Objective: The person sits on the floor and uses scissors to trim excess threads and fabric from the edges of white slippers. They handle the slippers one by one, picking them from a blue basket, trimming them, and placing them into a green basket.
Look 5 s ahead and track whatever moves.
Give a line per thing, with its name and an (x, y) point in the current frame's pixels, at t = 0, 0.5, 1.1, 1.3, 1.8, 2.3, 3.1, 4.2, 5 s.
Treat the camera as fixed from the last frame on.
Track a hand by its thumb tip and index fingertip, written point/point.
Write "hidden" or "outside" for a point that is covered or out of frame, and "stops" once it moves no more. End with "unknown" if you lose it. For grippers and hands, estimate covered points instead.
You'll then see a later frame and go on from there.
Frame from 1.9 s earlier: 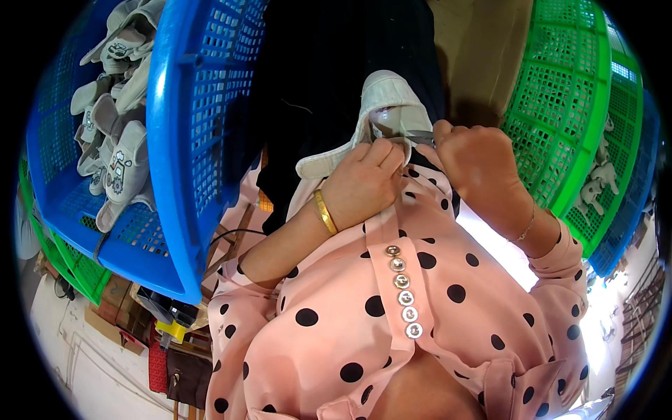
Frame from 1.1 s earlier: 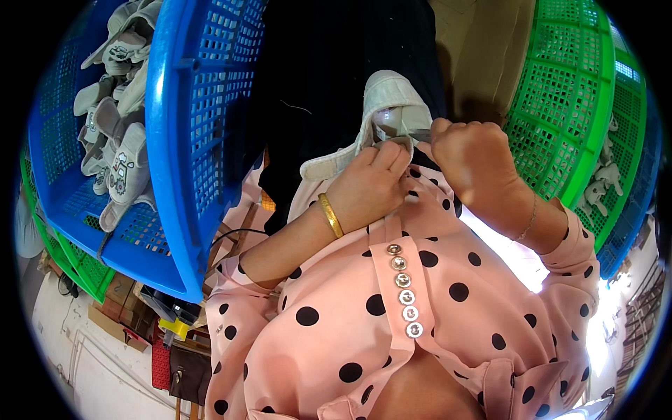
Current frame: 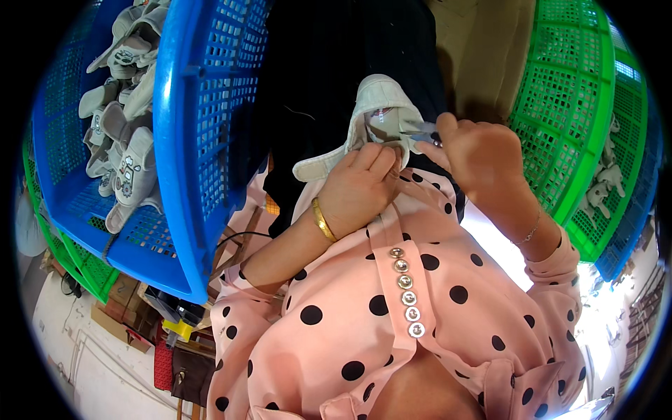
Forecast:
small thread scissors: (427, 134) (423, 125) (422, 109) (419, 111) (444, 121) (447, 116) (470, 23) (522, 60) (487, 48)
white slipper with tractor print: (380, 121) (369, 116) (366, 108) (373, 122) (377, 93) (373, 78) (400, 67) (415, 71) (409, 77)
left hand: (392, 179)/(399, 156) (380, 155)/(386, 134) (393, 142)/(397, 129) (378, 129)/(371, 113) (363, 115)/(364, 97) (371, 113)/(375, 92) (392, 142)/(365, 46) (357, 140)/(367, 102) (369, 126)/(394, 90)
right hand: (427, 146)/(457, 144) (405, 129)/(413, 132) (409, 120)/(417, 131) (408, 121)/(415, 127) (418, 133)/(434, 88) (429, 123)/(434, 74) (449, 36)/(434, 35) (488, 58)/(479, 36) (469, 58)/(450, 52)

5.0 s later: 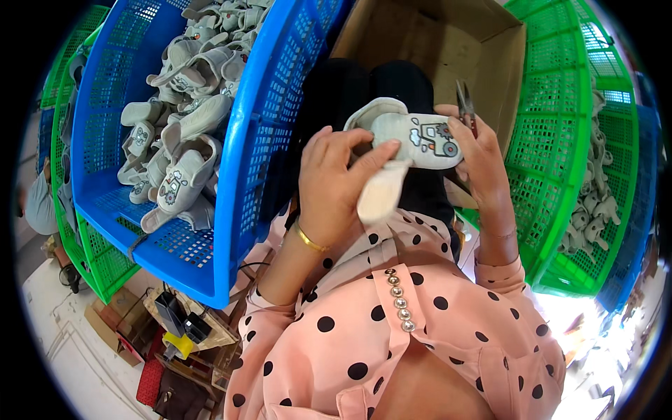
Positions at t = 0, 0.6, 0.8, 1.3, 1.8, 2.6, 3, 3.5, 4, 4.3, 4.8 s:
small thread scissors: (466, 110) (445, 127) (442, 124) (463, 114) (481, 106) (421, 208) (454, 164) (435, 180) (430, 168) (432, 165) (417, 167)
white slipper with tractor print: (406, 139) (388, 177) (387, 179) (543, 100) hidden hidden hidden hidden hidden hidden hidden
white slipper with tractor print: (186, 178) (186, 178) (186, 178) (186, 178) (194, 173) (392, 219) (411, 188) (392, 192) (391, 185) (393, 182) (390, 188)
left hand: (376, 176)/(394, 148) (330, 147)/(373, 160) (329, 146)/(371, 166) (267, 219)/(265, 191) (177, 158)/(171, 157) (376, 150)/(368, 156) outside (389, 212)/(385, 158) (381, 183)/(386, 159) (380, 171)/(385, 158) (373, 150)/(374, 149)
right hand: (452, 121)/(439, 117) (427, 148)/(420, 143) (426, 144)/(418, 140) (578, 151)/(557, 127) (465, 110)/(458, 117) (410, 228)/(425, 210) (439, 172)/(436, 185) (423, 184)/(427, 219) (414, 170)/(422, 200) (413, 169)/(426, 201) (419, 170)/(428, 189)

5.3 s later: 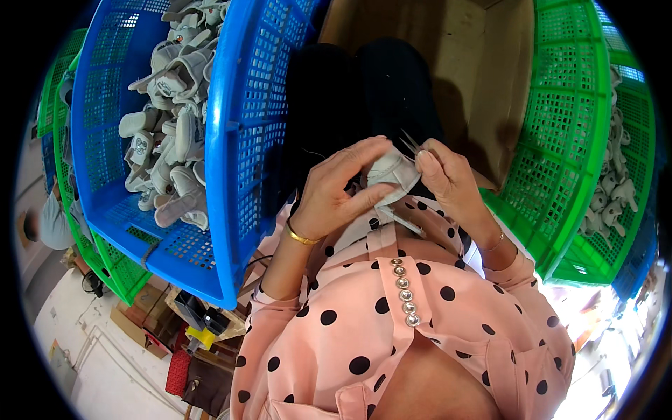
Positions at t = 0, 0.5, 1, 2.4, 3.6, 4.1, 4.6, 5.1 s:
small thread scissors: (415, 147) (415, 143) (413, 151) (401, 151) (417, 140) stops
white slipper with tractor print: (393, 178) (389, 172) (384, 167) (385, 170) (399, 172) stops
left hand: (384, 183)/(384, 147) (380, 160)/(378, 150) (362, 152)/(370, 135) (368, 149)/(367, 143) (367, 144)/(372, 154) (385, 166)/(382, 142) (382, 159)/(381, 159) (373, 172)/(375, 165)
right hand: (417, 154)/(422, 167) (414, 152)/(427, 157) (402, 161)/(421, 162) (398, 162)/(429, 158) (402, 157)/(413, 139) stops

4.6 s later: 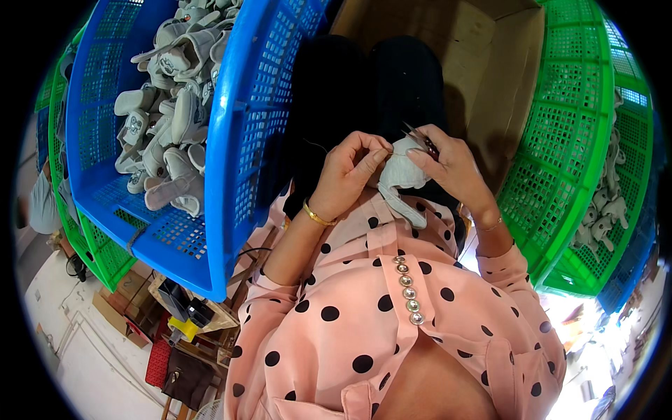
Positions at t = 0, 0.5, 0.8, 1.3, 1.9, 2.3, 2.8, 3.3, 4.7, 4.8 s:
small thread scissors: (423, 142) (423, 141) (427, 145) (423, 142) (440, 153) (453, 165) (428, 165) (455, 171) (425, 129) (416, 140)
white slipper with tractor print: (402, 170) (401, 170) (401, 173) (406, 169) (423, 188) (420, 181) (413, 193) (411, 178) (415, 183) (409, 185)
left hand: (386, 155)/(385, 155) (376, 168)/(378, 161) (381, 155)/(380, 161) (400, 158)/(378, 163) (419, 144)/(415, 159) (416, 142)/(408, 164) (411, 148)/(401, 171) (395, 210)/(400, 187) (387, 180)/(385, 175) (380, 179)/(376, 175)
right hand: (408, 154)/(418, 139) (410, 155)/(417, 139) (416, 158)/(422, 139) (411, 151)/(419, 135) (434, 157)/(433, 143) (449, 170)/(469, 171) (429, 176)/(454, 172) (440, 183)/(452, 181) (404, 144)/(415, 147) (399, 156)/(404, 160)

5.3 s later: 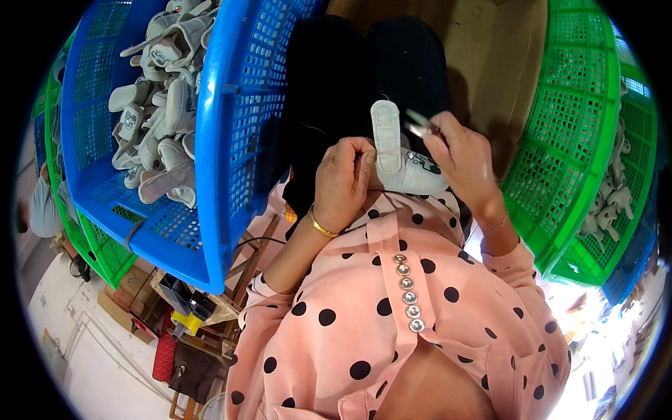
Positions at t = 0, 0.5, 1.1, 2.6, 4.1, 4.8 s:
small thread scissors: (422, 125) (401, 149) (395, 145) (405, 126) (411, 138) (412, 135)
white slipper with tractor print: (404, 168) (396, 164) (394, 163) (390, 165) (394, 168) (404, 166)
left hand: (373, 155)/(366, 151) (370, 150)/(361, 145) (368, 146)/(360, 143) (316, 122)/(310, 102) (378, 141)/(375, 134) (380, 135)/(377, 133)
right hand: (417, 139)/(433, 136) (399, 160)/(427, 148) (395, 157)/(425, 145) (396, 137)/(397, 153) (393, 150)/(396, 151) (414, 149)/(445, 145)

